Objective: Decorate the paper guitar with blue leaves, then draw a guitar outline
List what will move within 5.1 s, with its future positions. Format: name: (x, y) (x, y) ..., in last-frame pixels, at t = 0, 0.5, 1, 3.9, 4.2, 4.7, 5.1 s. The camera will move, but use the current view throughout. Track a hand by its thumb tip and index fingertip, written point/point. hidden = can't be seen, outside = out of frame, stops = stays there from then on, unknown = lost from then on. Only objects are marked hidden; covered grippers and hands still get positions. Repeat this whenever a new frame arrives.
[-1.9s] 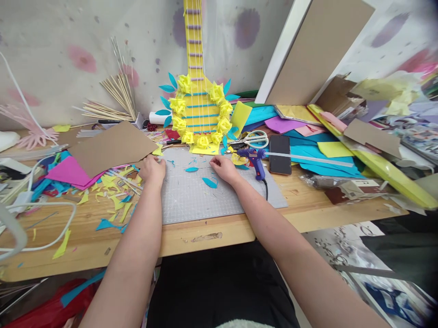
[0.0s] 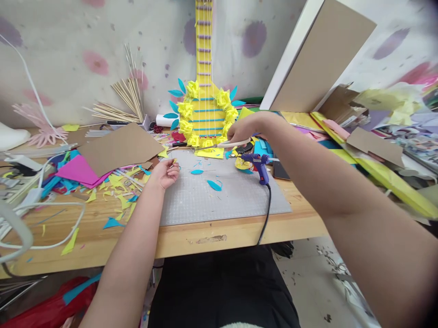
white-handled scissors: (231, 144) (191, 162) (185, 161) hidden (262, 146) stops
blue paper leaf: (214, 185) (214, 185) (214, 185) (214, 185) (214, 185) (210, 174) (202, 169)
left hand: (175, 162)/(174, 160) (175, 163)/(177, 163) (175, 165)/(177, 163) (172, 160)/(172, 162) (178, 162)/(179, 164) (189, 163)/(187, 166) (202, 173)/(200, 174)
right hand: (223, 136)/(233, 135) (184, 172)/(193, 174) (176, 165)/(186, 164) (238, 149)/(242, 148) (208, 176)/(208, 174) (205, 170)/(208, 166) (200, 166)/(203, 162)

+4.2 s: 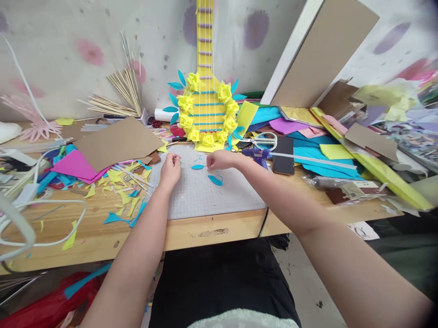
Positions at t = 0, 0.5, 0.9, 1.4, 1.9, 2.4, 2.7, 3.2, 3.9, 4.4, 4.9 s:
blue hot glue gun: (259, 157) (259, 157) (259, 157) (259, 157) (259, 157) (259, 157) (259, 157) (259, 157) (261, 146) (227, 157) (223, 159)
blue paper leaf: (215, 180) (210, 169) (202, 164) (199, 160) (200, 160) (198, 164) (192, 161) (186, 157) (210, 154) (191, 155) (192, 155)
left hand: (178, 157)/(179, 158) (189, 158)/(187, 161) (202, 167)/(199, 169) (198, 163)/(196, 167) (198, 161)/(196, 167) (203, 167)/(196, 171) (193, 159)/(189, 165) (188, 155)/(184, 161) (209, 149)/(207, 158) (190, 154)/(191, 160) (193, 153)/(192, 160)
right hand: (208, 170)/(208, 168) (205, 164)/(208, 161) (200, 161)/(203, 157) (203, 157)/(206, 155) (200, 164)/(203, 160) (200, 167)/(201, 163) (209, 161)/(211, 160) (261, 174)/(271, 181) (246, 150)/(246, 150) (215, 162)/(219, 164) (212, 164)/(213, 161)

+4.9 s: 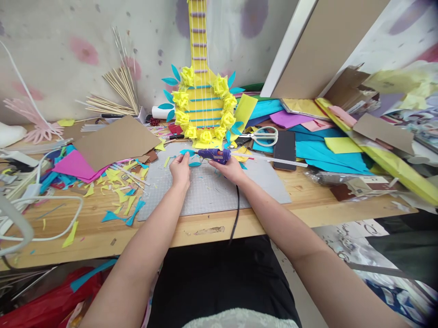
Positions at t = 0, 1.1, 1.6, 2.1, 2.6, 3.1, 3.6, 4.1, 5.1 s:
blue hot glue gun: (218, 157) (251, 145) (257, 156) stops
left hand: (189, 152)/(189, 159) (187, 150)/(181, 159) (191, 152)/(187, 161) (197, 156)/(195, 164) (199, 158)/(196, 165) (190, 152)/(182, 162) (191, 152)/(183, 161) (193, 151)/(186, 161) (193, 153)/(190, 160)
right hand: (208, 162)/(211, 159) (240, 152)/(242, 148) (248, 162)/(251, 159) (233, 174)/(237, 174) (194, 152)/(193, 153) (207, 152)/(209, 154) (207, 151)/(208, 153) (205, 152)/(208, 154) (202, 154)/(207, 158)

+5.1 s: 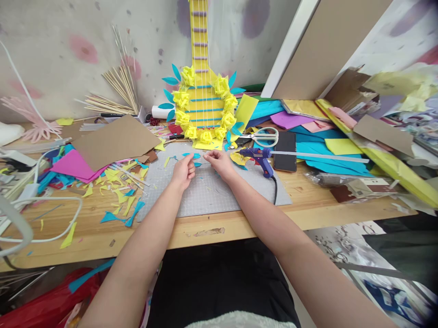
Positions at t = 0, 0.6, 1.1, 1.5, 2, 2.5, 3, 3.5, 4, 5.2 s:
blue paper leaf: (192, 156) (192, 157) (192, 157) (193, 158) (193, 157) (194, 158) (193, 157) (196, 154) (199, 149) (195, 154)
left hand: (193, 153)/(190, 161) (195, 153)/(188, 162) (195, 152)/(189, 161) (195, 153)/(190, 161) (196, 152)/(189, 161) (196, 153)/(187, 162) (194, 154)/(192, 160) (186, 157)/(182, 155) (193, 162)/(193, 163) (205, 161)/(198, 157)
right hand: (202, 155)/(207, 158) (202, 155)/(206, 161) (204, 154)/(206, 161) (203, 154)/(207, 162) (203, 154)/(206, 162) (203, 154)/(208, 162) (204, 155)/(207, 161) (209, 152)/(213, 158) (213, 150)/(213, 157) (208, 151)/(216, 153)

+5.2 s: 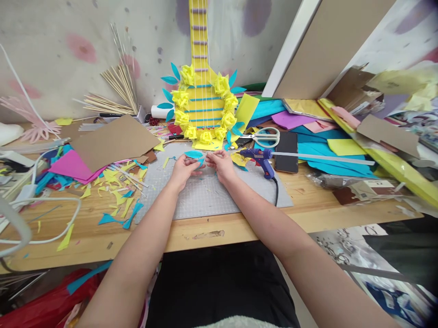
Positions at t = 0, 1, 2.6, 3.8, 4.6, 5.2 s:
blue hot glue gun: (262, 159) (262, 159) (261, 160) (225, 158) stops
blue paper leaf: (194, 155) (187, 156) (178, 155) (181, 155) stops
left hand: (204, 162)/(197, 158) (199, 153)/(196, 159) (187, 151)/(185, 158) (190, 153)/(187, 161) stops
right hand: (207, 152)/(216, 153) (202, 155)/(208, 153) (261, 172)/(267, 169) (217, 162)/(224, 167) (216, 162)/(222, 168) (215, 162)/(220, 167)

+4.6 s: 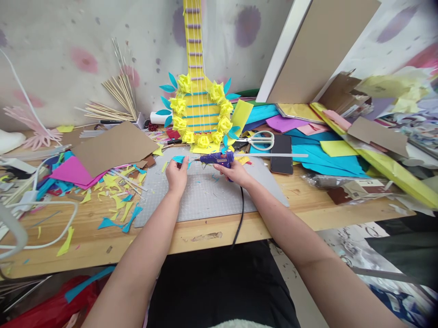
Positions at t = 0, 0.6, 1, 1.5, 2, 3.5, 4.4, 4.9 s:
blue hot glue gun: (220, 160) (219, 161) (221, 160) (219, 162) (225, 160) (261, 161) stops
left hand: (187, 157)/(185, 164) (189, 158)/(185, 166) (187, 157)/(184, 166) (186, 156)/(183, 165) (183, 154)/(180, 163) (187, 157)/(184, 166) (201, 163)/(196, 164) (201, 164)/(195, 163)
right hand: (213, 165)/(220, 171) (212, 165)/(218, 170) (214, 165)/(219, 170) (212, 167)/(215, 169) (218, 165)/(221, 165) (200, 157)/(201, 158) (200, 157)/(205, 155) (200, 157)/(208, 154)

